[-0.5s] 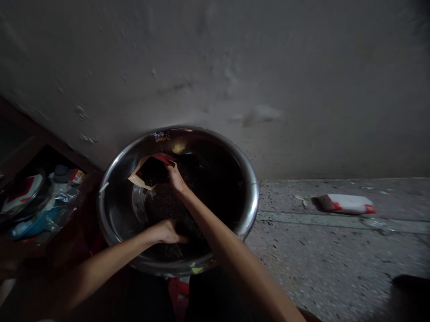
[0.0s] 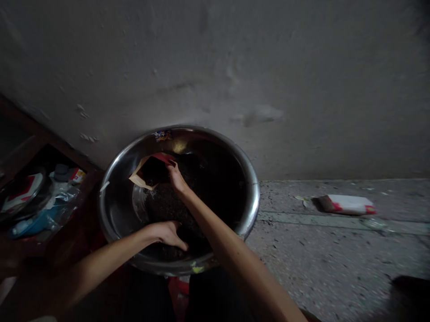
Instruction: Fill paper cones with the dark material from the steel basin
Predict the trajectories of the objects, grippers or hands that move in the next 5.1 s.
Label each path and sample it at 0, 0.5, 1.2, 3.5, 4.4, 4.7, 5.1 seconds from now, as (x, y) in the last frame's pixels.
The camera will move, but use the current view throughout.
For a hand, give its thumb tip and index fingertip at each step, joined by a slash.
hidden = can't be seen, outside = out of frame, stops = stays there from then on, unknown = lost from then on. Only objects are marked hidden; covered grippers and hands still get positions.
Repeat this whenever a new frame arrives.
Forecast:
red and brown paper bag: (152, 172) (152, 173) (155, 167) hidden (158, 168) (158, 167) (163, 165)
left hand: (186, 253)/(184, 232) (179, 230)/(179, 216) (160, 167)/(160, 159) unknown

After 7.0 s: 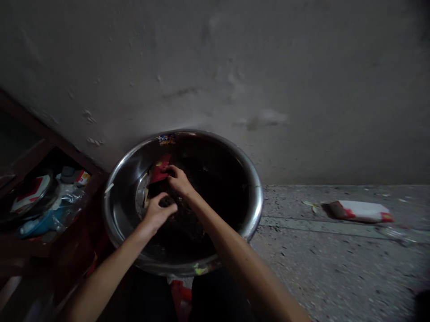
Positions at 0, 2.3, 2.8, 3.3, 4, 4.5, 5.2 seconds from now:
red and brown paper bag: (159, 178) (164, 164) stops
left hand: (172, 201)/(171, 194) (211, 234)/(200, 208) (213, 246)/(207, 214) (217, 213)/(218, 199) (199, 243)/(208, 230) (171, 191)/(174, 178) (166, 160)/(163, 163)
right hand: (168, 179)/(161, 171) (172, 159)/(179, 173) (173, 158)/(178, 171) (174, 159)/(181, 172) (171, 160)/(175, 172) (171, 161)/(175, 172) (166, 166)/(173, 177)

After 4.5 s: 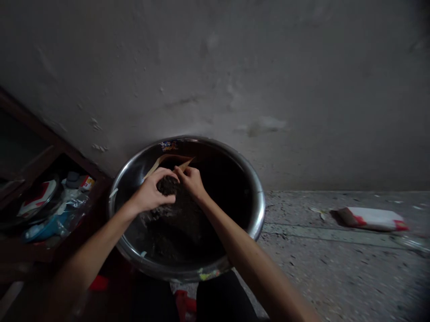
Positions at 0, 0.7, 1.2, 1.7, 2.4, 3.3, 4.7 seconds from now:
red and brown paper bag: (169, 166) (169, 168) (164, 173) (163, 173) (164, 173) (167, 170) (154, 182)
left hand: (175, 195)/(178, 182) (170, 165)/(167, 168) (177, 206)/(175, 208) (186, 235)/(181, 225) (194, 248)/(190, 226) (168, 170)/(169, 168) (130, 177)/(132, 174)
right hand: (174, 166)/(178, 177) (170, 171)/(176, 182) (171, 169)/(178, 181) (172, 169)/(180, 182) (172, 169)/(181, 181) (171, 171)/(180, 184) (198, 159)/(189, 161)

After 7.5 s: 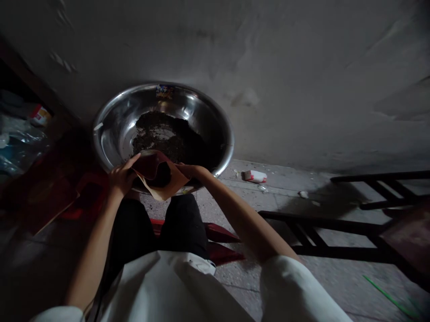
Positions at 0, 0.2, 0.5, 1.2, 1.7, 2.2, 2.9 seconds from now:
red and brown paper bag: (159, 174) (157, 173) (155, 173) (150, 174) (147, 172) (148, 173) (149, 175)
left hand: (140, 169)/(139, 155) (138, 169)/(138, 156) (136, 177)/(130, 160) (193, 222)/(196, 226) (195, 220)/(196, 223) (209, 224)/(199, 220) (196, 220)/(191, 213)

